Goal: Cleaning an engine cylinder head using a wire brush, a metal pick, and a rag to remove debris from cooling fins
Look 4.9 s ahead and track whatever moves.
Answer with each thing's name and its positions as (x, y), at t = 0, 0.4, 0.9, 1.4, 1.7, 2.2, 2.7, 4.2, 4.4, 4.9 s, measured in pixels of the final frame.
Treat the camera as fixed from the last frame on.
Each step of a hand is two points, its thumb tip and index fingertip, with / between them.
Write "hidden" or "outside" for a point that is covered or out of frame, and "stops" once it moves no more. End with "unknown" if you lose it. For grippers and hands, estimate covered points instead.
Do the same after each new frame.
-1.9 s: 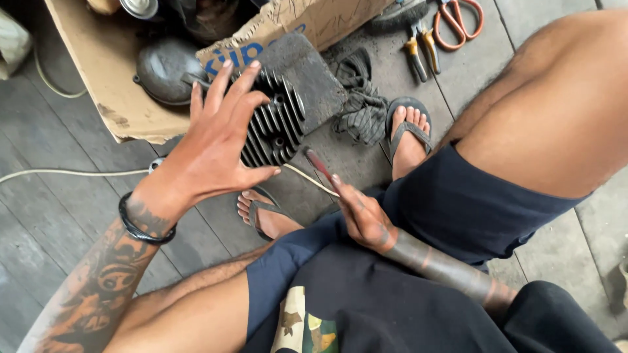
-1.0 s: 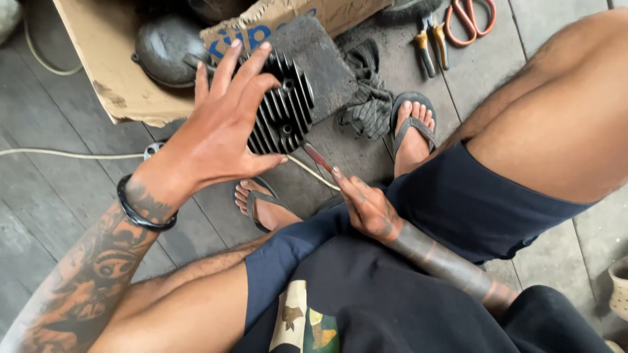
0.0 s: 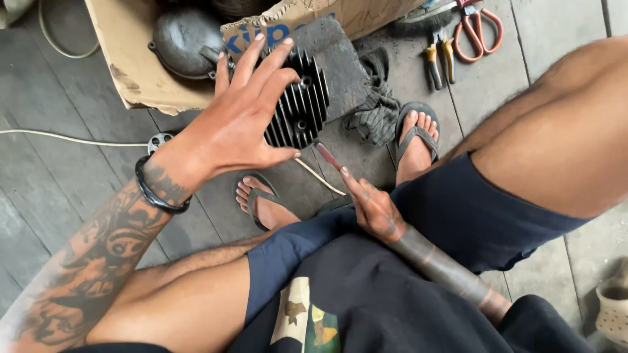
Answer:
black finned cylinder head: (290, 98) (291, 100) (290, 102) (286, 103) (285, 110) (285, 119) (281, 109) (281, 94) (282, 100) (277, 100)
small red-handled brush: (339, 168) (342, 164) (340, 168) (338, 170) (334, 174) (329, 174) (341, 176) (327, 208) (402, 191) outside
left hand: (288, 151)/(290, 79) (291, 152)/(291, 81) (293, 153)/(293, 80) (283, 129)/(293, 83) (274, 121)/(295, 87) (262, 114)/(293, 69) (264, 134)/(264, 45) (270, 148)/(259, 64) (256, 150)/(269, 62) (285, 158)/(240, 44)
right hand: (353, 191)/(345, 167) (353, 186)/(345, 162) (351, 187)/(343, 166) (349, 192)/(339, 172) (344, 193)/(340, 172) (331, 187)/(325, 183) (350, 197)/(340, 188) (339, 228)/(324, 182) (411, 222)/(397, 192) (395, 9)/outside

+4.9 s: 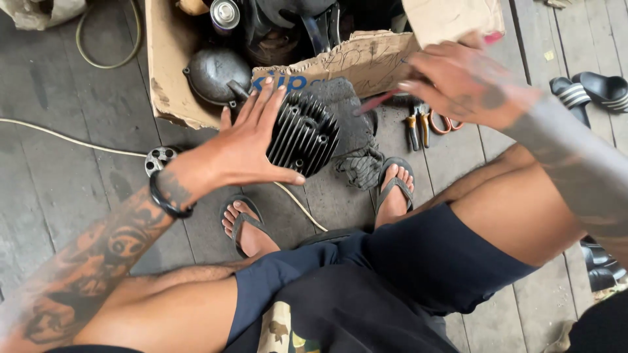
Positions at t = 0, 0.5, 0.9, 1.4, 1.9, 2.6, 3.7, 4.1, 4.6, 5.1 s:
black finned cylinder head: (301, 133) (301, 130) (303, 132) (303, 142) stops
small red-handled brush: (417, 81) (362, 52) (358, 63) (353, 71) (358, 59) (348, 84) (392, 107) (379, 125) (379, 109) (385, 113)
left hand: (297, 182)/(281, 86) (300, 174)/(285, 87) (302, 176)/(288, 89) (299, 184)/(291, 90) (295, 189)/(294, 93) (294, 188)/(299, 93) stops
right hand: (406, 88)/(414, 79) (343, 67)/(348, 60) (337, 68)/(346, 68) (343, 77)/(352, 68) (341, 70)/(353, 63) (344, 87)/(347, 81) (380, 114)/(386, 108) (371, 131)/(377, 125) (371, 118)/(377, 112) (380, 116)/(386, 111)

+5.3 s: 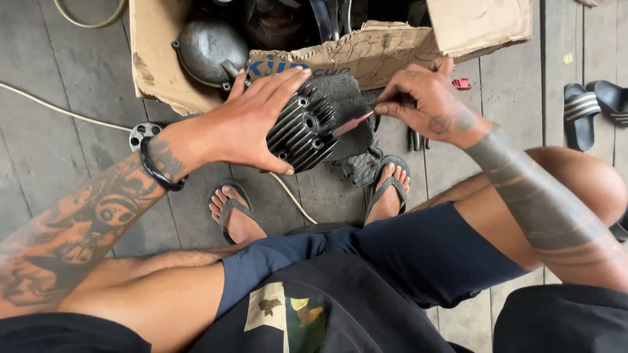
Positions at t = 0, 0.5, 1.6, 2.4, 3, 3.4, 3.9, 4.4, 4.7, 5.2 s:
small red-handled brush: (385, 106) (384, 105) (386, 93) (375, 106) (374, 108) (397, 88) (383, 104) (380, 108) (384, 101) (380, 102)
right hand: (381, 112)/(388, 107) (381, 109)/(386, 102) (375, 100)/(378, 94) (371, 107)/(374, 100) (371, 114)/(376, 104) (384, 94)/(388, 85) (377, 107)/(383, 95) (374, 111)/(381, 101) (374, 108)/(381, 101) (369, 106)/(379, 101)

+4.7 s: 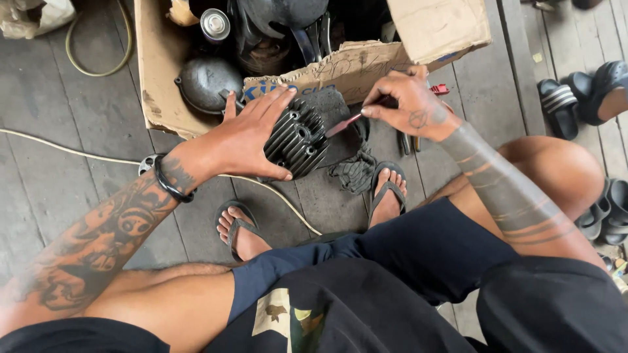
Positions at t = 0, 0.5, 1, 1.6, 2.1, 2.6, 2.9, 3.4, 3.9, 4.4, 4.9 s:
small red-handled brush: (370, 110) (366, 111) (369, 111) (365, 118) (359, 120) (372, 113) (370, 125) (367, 124) (367, 121) (373, 122) (372, 124)
right hand: (361, 117)/(367, 110) (356, 116)/(365, 111) (360, 118)/(365, 109) (362, 120)/(367, 113) (357, 120)/(361, 113) (363, 123)/(368, 114) (368, 124)/(370, 120) (366, 124)/(368, 120) (363, 124)/(369, 118) (367, 127)/(372, 124) (367, 131)/(369, 127)

